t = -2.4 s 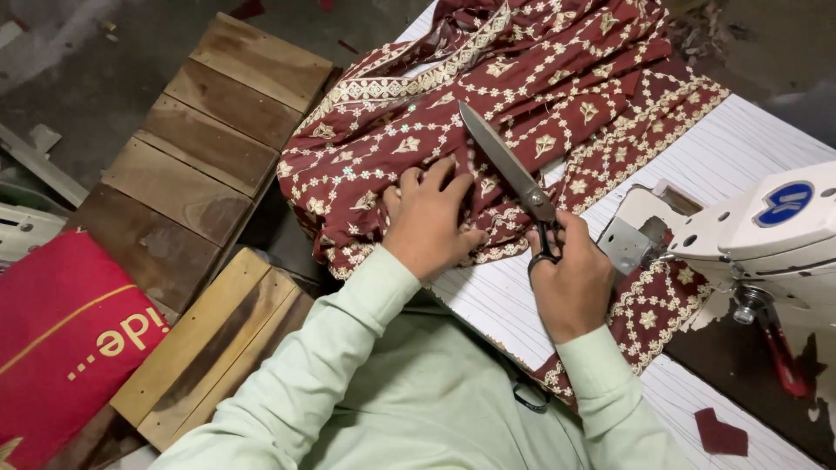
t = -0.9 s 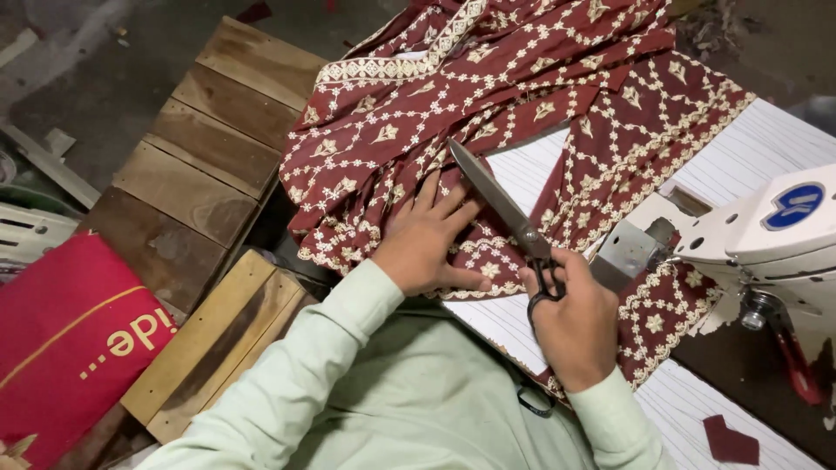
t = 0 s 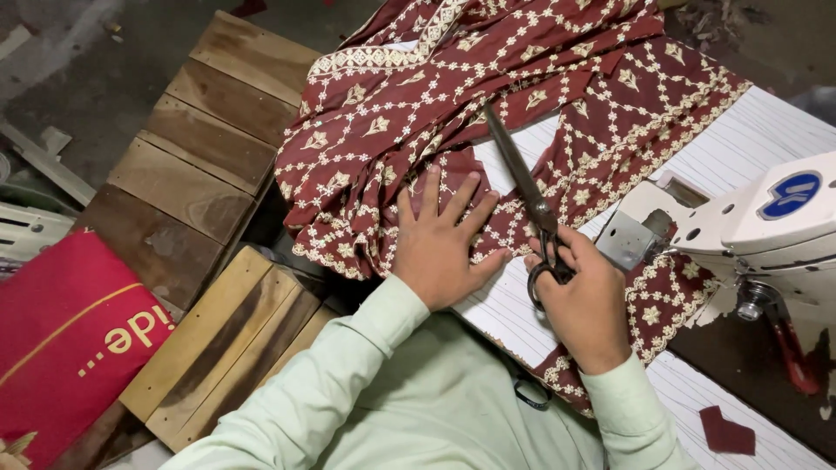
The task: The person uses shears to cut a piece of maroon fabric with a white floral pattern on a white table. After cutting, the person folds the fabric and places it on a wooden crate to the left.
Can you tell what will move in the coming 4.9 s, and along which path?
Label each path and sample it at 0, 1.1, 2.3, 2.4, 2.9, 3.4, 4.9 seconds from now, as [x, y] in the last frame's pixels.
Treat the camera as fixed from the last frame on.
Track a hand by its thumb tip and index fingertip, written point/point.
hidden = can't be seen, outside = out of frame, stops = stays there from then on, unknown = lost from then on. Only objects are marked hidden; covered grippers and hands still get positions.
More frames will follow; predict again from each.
maroon floral embroidered garment: [477, 111] [473, 118] [469, 114] [468, 115] [480, 110] [490, 109] [465, 124]
black-handled metal shears: [541, 214] [547, 318] [528, 286] [527, 286] [531, 297] [623, 262] [579, 113]
left hand: [510, 255]/[492, 198] [486, 247]/[490, 229] [486, 249]/[491, 237] [488, 247]/[490, 236] [530, 193]/[589, 185] [544, 195]/[544, 195] [424, 153]/[422, 136]
right hand: [525, 258]/[547, 229] [562, 353]/[543, 349] [536, 315]/[516, 312] [531, 319]/[514, 311] [532, 328]/[515, 319] [587, 308]/[590, 303] [584, 156]/[600, 141]

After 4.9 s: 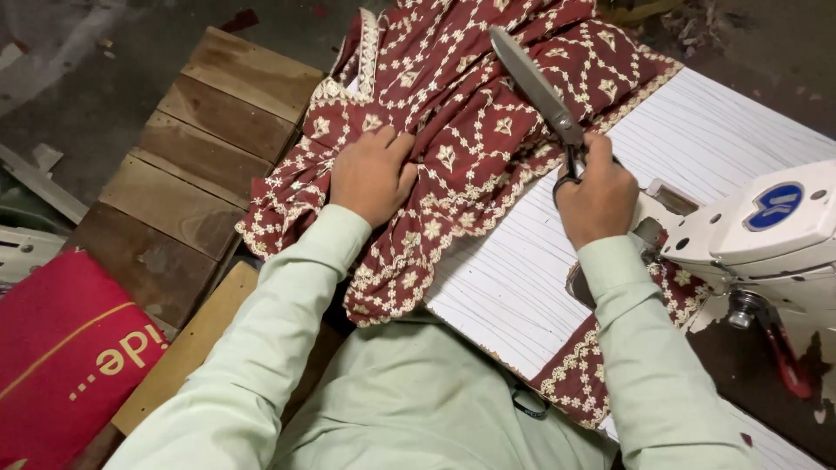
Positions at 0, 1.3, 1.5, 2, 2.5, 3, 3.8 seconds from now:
maroon floral embroidered garment: [451, 137] [458, 185] [462, 167] [414, 152] [404, 134] [427, 131] [412, 138]
black-handled metal shears: [563, 124] [498, 292] [511, 260] [514, 197] [489, 232] [501, 152] [477, 219]
left hand: [412, 166]/[409, 150] [438, 263]/[433, 252] [402, 237]/[414, 237] [292, 226]/[295, 227] [475, 265]/[453, 246] [459, 251]/[463, 217] [421, 255]/[415, 255]
right hand: [570, 166]/[585, 151] [487, 332]/[503, 305] [499, 303]/[526, 281] [519, 227]/[536, 225] [494, 262]/[512, 247] [515, 184]/[533, 167] [480, 249]/[499, 232]

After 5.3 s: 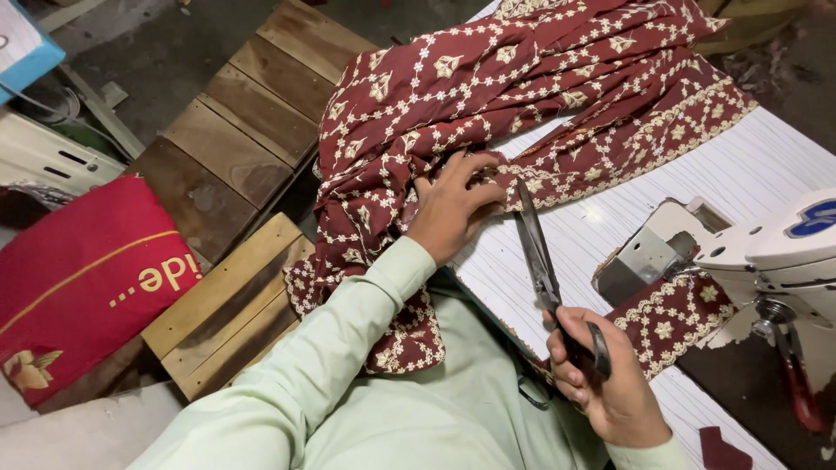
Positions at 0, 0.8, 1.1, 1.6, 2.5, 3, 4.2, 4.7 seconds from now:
maroon floral embroidered garment: [490, 117] [481, 119] [483, 117] [483, 112] [522, 95] [482, 102] [485, 123] [473, 153]
black-handled metal shears: [547, 287] [534, 266] [533, 254] [529, 245] [577, 267] [633, 244] [632, 226] [632, 226]
left hand: [506, 211]/[499, 203] [505, 215]/[497, 206] [504, 217]/[498, 206] [501, 192]/[494, 185] [543, 184]/[546, 141] [505, 161]/[486, 167] [444, 186]/[430, 188] [347, 293]/[339, 294]
right hand: [563, 312]/[549, 322] [542, 293]/[554, 303] [545, 275]/[536, 287] [531, 272]/[549, 287] [562, 305]/[576, 301] [613, 296]/[648, 261] [535, 192]/[533, 161] [551, 169]/[562, 153]

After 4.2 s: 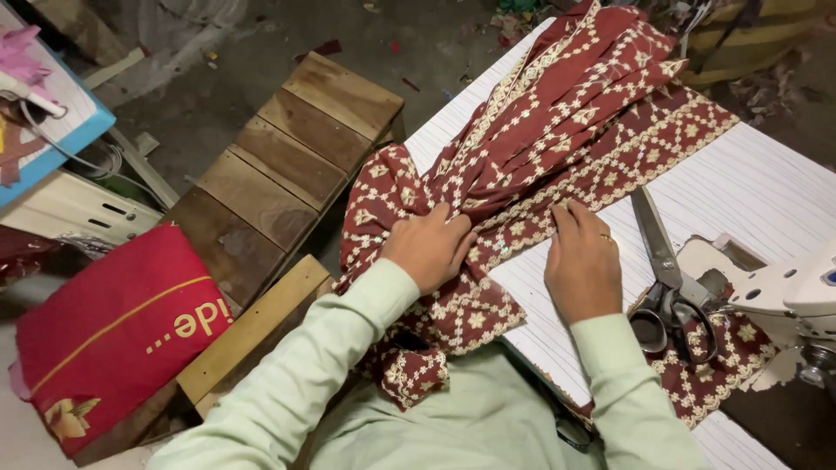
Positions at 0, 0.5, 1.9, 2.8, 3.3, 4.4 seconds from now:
maroon floral embroidered garment: [509, 176] [499, 203] [479, 190] [479, 139] [501, 138] [509, 158]
black-handled metal shears: [667, 272] [667, 272] [667, 272] [667, 272] [644, 258] [679, 268]
left hand: [472, 236]/[458, 238] [381, 343]/[372, 343] [407, 282]/[406, 284] [492, 190]/[513, 164] [573, 232]/[570, 184] [587, 235]/[580, 219]
right hand: [561, 239]/[557, 209] [574, 214]/[584, 199] [557, 230]/[548, 216] [568, 248]/[555, 237] [641, 287]/[645, 254] [610, 267]/[599, 250]

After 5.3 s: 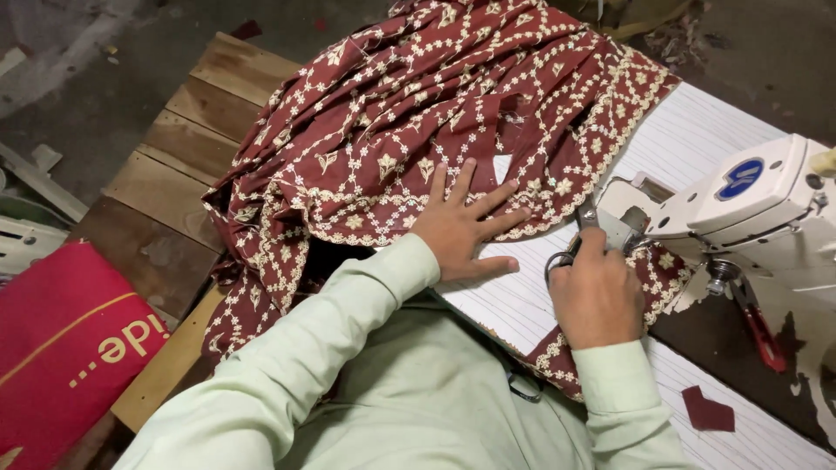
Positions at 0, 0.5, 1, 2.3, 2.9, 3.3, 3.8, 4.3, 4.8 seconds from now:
maroon floral embroidered garment: [425, 137] [423, 140] [418, 138] [414, 139] [413, 138] [420, 136] [422, 146] [436, 128] [449, 138]
black-handled metal shears: [588, 219] [561, 304] [521, 289] [516, 262] [522, 271] [612, 283] [618, 256] [625, 270] [625, 270]
left hand: [518, 267]/[527, 210] [503, 239]/[509, 214] [505, 221]/[500, 215] [499, 226]/[498, 219] [503, 224]/[491, 221] [532, 185]/[531, 179] [431, 246]/[408, 256] [450, 193]/[418, 187] [421, 183]/[400, 193]
right hand: [571, 271]/[589, 241] [590, 344]/[573, 317] [542, 317]/[531, 310] [527, 286]/[523, 279] [518, 308]/[527, 287] [602, 348]/[617, 304] [594, 307]/[601, 276] [514, 208]/[503, 197] [484, 237]/[479, 231]

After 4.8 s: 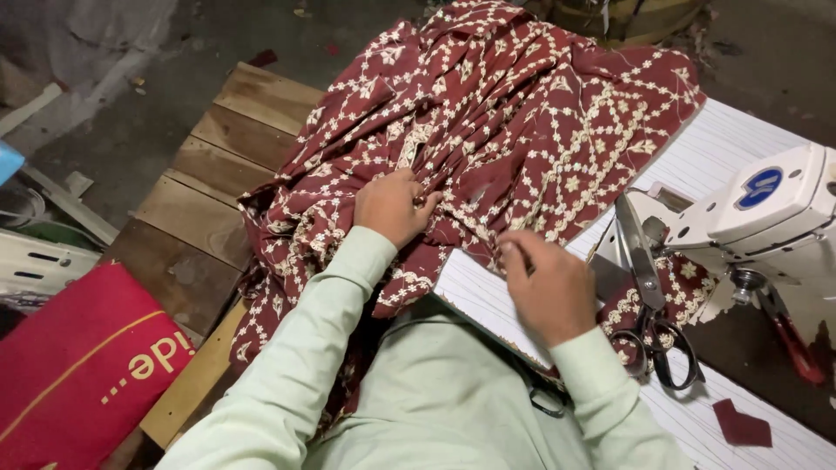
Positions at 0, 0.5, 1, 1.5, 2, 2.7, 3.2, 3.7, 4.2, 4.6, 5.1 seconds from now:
maroon floral embroidered garment: [464, 157] [485, 145] [487, 174] [491, 165] [479, 199] [477, 191] [474, 181] [472, 193] [449, 203] [415, 193] [375, 243]
left hand: [437, 200]/[417, 210] [434, 145]/[430, 118] [442, 259]/[446, 258] [483, 192]/[486, 196] [500, 339]/[516, 336] [529, 198]/[541, 190] [528, 217]/[509, 219] [502, 272]/[493, 287] [390, 120]/[357, 110] [334, 322]/[340, 262] [262, 291]/[227, 262]
right hand: [502, 252]/[496, 247] [504, 194]/[537, 153] [483, 138]/[522, 158] [475, 268]/[476, 289] [581, 189]/[609, 199] [519, 248]/[524, 267] [538, 199]/[548, 163] [515, 264]/[537, 160] [393, 255]/[426, 184] [338, 214]/[342, 176] [270, 331]/[283, 321]

